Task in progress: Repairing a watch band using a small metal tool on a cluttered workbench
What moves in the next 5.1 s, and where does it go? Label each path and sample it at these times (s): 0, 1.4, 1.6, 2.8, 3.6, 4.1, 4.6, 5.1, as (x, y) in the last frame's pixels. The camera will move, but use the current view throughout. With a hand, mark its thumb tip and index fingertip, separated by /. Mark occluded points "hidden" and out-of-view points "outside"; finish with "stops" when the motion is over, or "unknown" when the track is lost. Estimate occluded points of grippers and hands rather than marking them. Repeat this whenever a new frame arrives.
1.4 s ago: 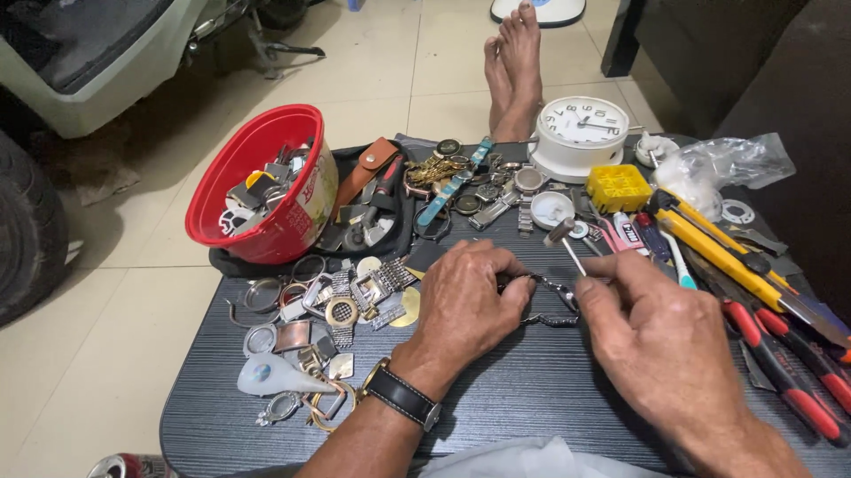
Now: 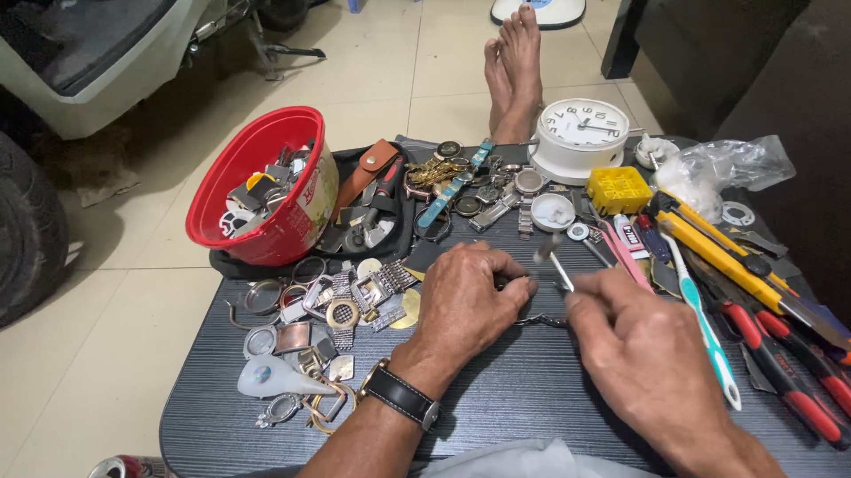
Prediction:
small watchmaker's hammer: (555, 260) (572, 242) (572, 242) (552, 252) (539, 265) (578, 248) (575, 245) (573, 242)
dark metal link-band watch: (540, 303) (535, 293) (533, 292) (536, 288) (526, 294) (530, 281) (514, 288) (511, 286)
left hand: (525, 285)/(518, 287) (518, 277)/(520, 277) (518, 276)/(519, 275) (512, 283)/(506, 279) (510, 283)/(505, 282) (506, 266)/(505, 270) (508, 264)/(512, 263) (504, 259)/(510, 261)
right hand: (579, 306)/(572, 303) (556, 281)/(568, 283) (556, 278)/(563, 281) (571, 303)/(571, 284) (561, 311)/(558, 293) (594, 283)/(601, 271) (526, 270)/(521, 257) (526, 276)/(525, 263)

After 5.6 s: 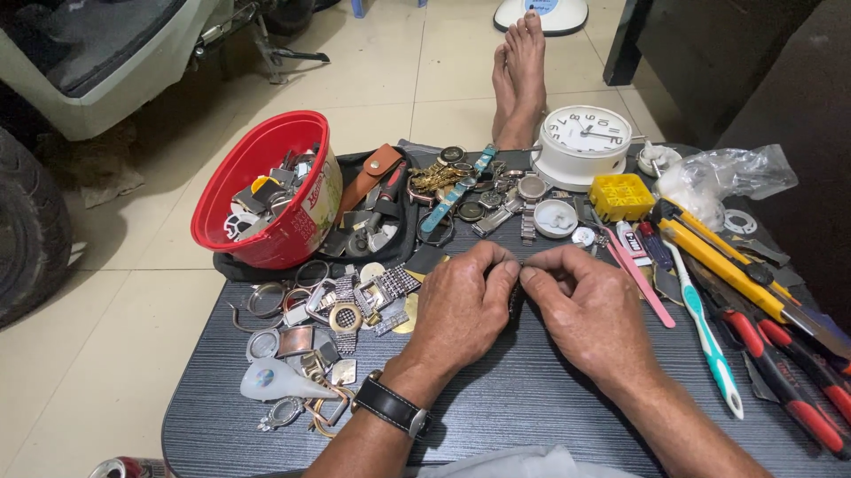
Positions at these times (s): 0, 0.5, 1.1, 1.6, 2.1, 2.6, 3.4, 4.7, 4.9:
dark metal link-band watch: (516, 292) (519, 293) (521, 297) (521, 298) (521, 307) (523, 310) (523, 292) (507, 284) (512, 290)
left hand: (509, 267)/(517, 272) (512, 271)/(523, 270) (515, 276)/(528, 265) (502, 268)/(514, 264) (506, 271)/(513, 272) (501, 275)/(498, 281) (489, 262)/(507, 265) stops
right hand: (531, 282)/(530, 272) (533, 282)/(532, 269) (530, 277)/(530, 270) (526, 282)/(524, 273) (524, 286)/(518, 281) (526, 290)/(522, 293) (532, 277)/(527, 276) (538, 286)/(523, 264) (528, 315)/(515, 274)

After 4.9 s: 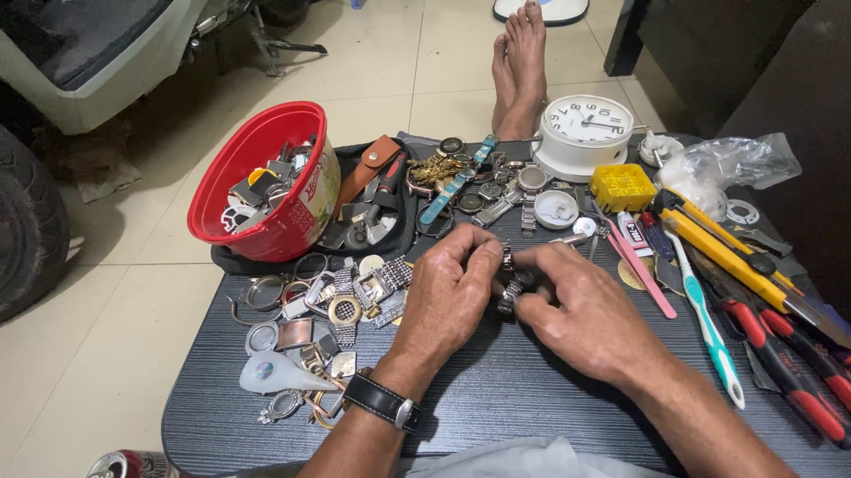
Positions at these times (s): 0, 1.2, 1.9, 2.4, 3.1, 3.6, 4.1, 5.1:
dark metal link-band watch: (512, 283) (542, 291) (546, 301) (545, 303) (545, 307) (540, 305) stops
left hand: (492, 249)/(506, 261) (485, 244)/(486, 252) (519, 265)/(511, 266) (522, 271)/(527, 264) (518, 278)/(523, 259) (510, 281)/(519, 260) (515, 281)/(519, 269) (514, 282)/(512, 266)
right hand: (528, 307)/(514, 267) (557, 269)/(573, 222) (557, 258)/(556, 227) (559, 263)/(558, 227) (557, 271)/(555, 223) (550, 274)/(551, 224) (546, 282)/(551, 224) (546, 283)/(555, 229)

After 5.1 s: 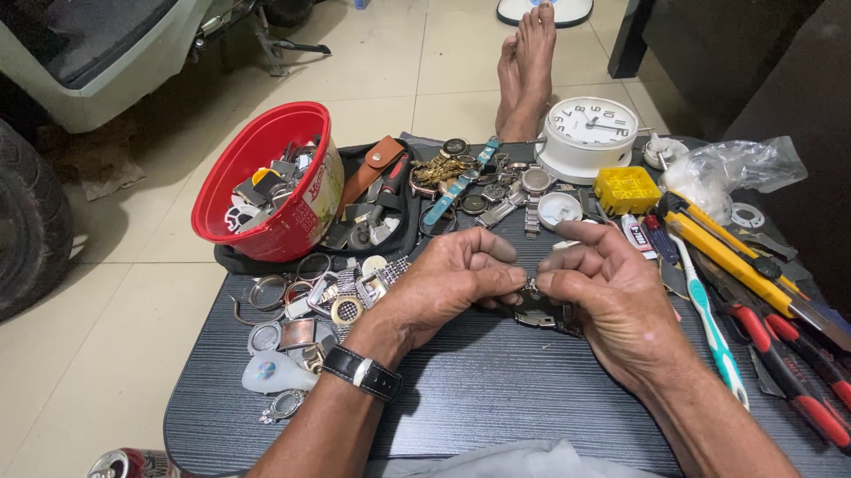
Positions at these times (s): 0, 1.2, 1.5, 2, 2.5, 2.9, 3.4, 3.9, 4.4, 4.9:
dark metal link-band watch: (540, 307) (537, 300) (534, 301) (528, 297) (529, 288) (529, 289) (534, 295) (554, 298) (548, 287) (534, 275)
left hand: (517, 281)/(514, 265) (523, 258)/(524, 275) (521, 257)/(512, 278) (516, 262)/(520, 274) (516, 256)/(523, 264) (520, 258)/(526, 270) (532, 262)/(537, 271) (520, 251)/(531, 265) (522, 258)/(536, 273) (526, 253)/(532, 264)
right hand: (549, 282)/(558, 228) (545, 272)/(537, 275) (538, 272)/(537, 281) (537, 276)/(538, 284) (543, 259)/(535, 279) (545, 270)/(539, 275) (548, 269)/(543, 273) (578, 271)/(559, 242) (559, 262)/(549, 245) (547, 265)/(540, 274)

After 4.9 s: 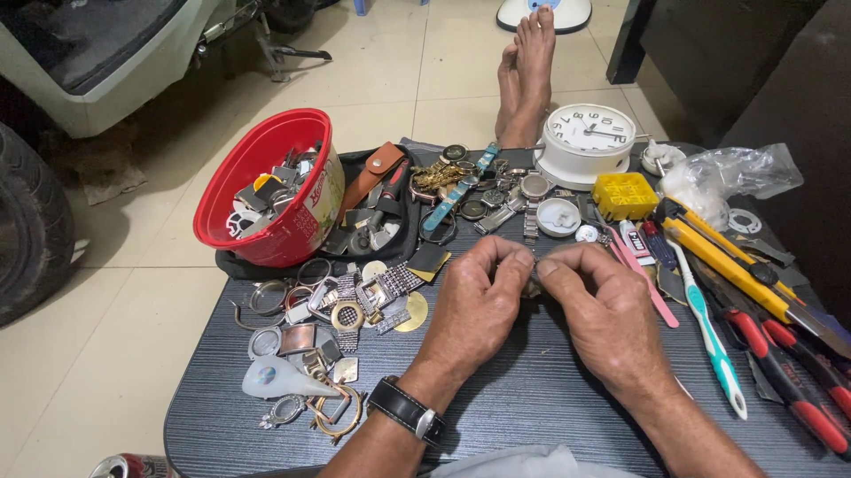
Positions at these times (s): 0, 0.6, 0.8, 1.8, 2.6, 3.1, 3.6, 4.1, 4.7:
dark metal link-band watch: (533, 281) (534, 286) (531, 282) (530, 281) (540, 287) (533, 282) (538, 285) (537, 289) (547, 297)
left hand: (525, 260)/(532, 271) (521, 257)/(529, 271) (509, 249)/(521, 257) (504, 252)/(515, 267) (524, 268)/(535, 285) (517, 261)/(530, 279) (523, 262)/(526, 283) (529, 265)/(527, 287) (545, 276)/(523, 297)
right hand: (547, 271)/(539, 281) (557, 273)/(547, 274) (593, 264)/(583, 259) (547, 281)/(551, 254) (550, 278)/(539, 255) (545, 285)/(544, 254) (563, 273)/(559, 244) (560, 271)/(560, 238) (566, 280)/(564, 241)

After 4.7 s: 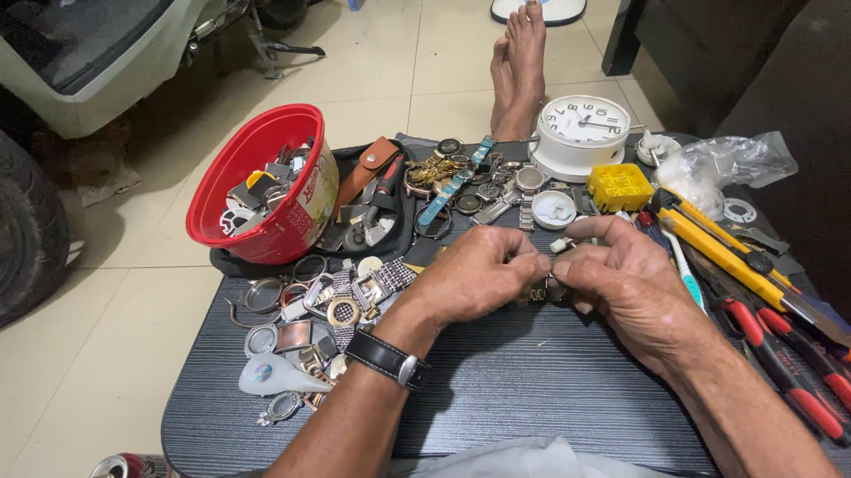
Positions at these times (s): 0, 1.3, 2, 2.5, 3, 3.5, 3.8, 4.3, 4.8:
small watchmaker's hammer: (564, 244) hidden (578, 248) (586, 242) (543, 221) (560, 194) (564, 196) (528, 230) (553, 216)
dark metal link-band watch: (545, 288) (523, 269) (492, 268) (498, 273) (501, 266) stops
left hand: (543, 267)/(521, 288) (523, 247)/(521, 271) (480, 241)/(492, 248) (482, 245)/(502, 242) (485, 240)/(505, 232) (485, 243)/(502, 239) (485, 242)/(498, 239) (489, 246)/(507, 234) (486, 247)/(498, 240)
right hand: (564, 271)/(563, 232) (545, 267)/(536, 247) (589, 275)/(614, 269) (607, 268)/(624, 294) (558, 256)/(559, 261) (567, 241)/(570, 241) (571, 237)/(576, 243) (543, 267)/(540, 275) (571, 252)/(549, 259)

